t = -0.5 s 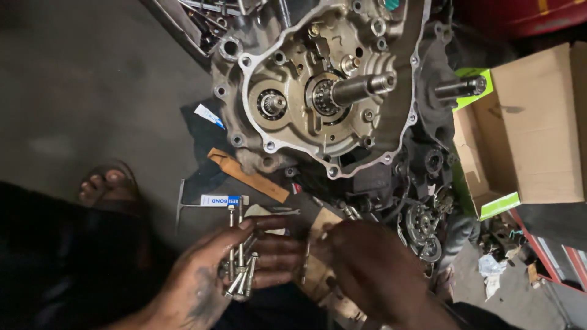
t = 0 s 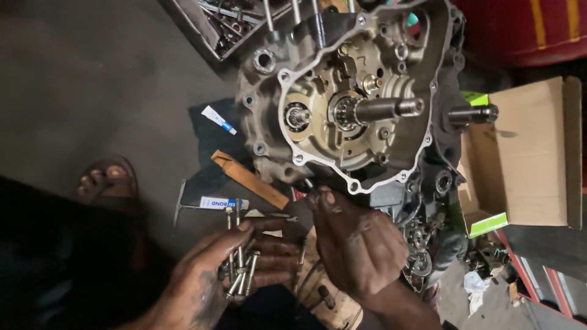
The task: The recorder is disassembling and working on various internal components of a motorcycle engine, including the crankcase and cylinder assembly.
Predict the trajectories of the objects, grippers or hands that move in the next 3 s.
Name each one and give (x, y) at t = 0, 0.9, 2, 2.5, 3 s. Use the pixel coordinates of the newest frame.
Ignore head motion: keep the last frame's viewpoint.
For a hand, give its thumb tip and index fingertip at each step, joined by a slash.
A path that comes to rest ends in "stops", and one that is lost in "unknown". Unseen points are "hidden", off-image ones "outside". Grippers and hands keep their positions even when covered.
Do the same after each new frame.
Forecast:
bunch of long steel bolts: (239, 266) (209, 240) (264, 292) (275, 260) hidden
single steel bolt: (311, 186) (307, 206) hidden hidden hidden
left hand: (244, 222)/(283, 220) (193, 197)/(248, 186) (276, 294)/(299, 289) (279, 262)/(297, 256) unknown
right hand: (324, 204)/(330, 192) (316, 232)/(320, 219) (280, 279)/(276, 242) (427, 280)/(409, 274) (396, 88)/(397, 48)

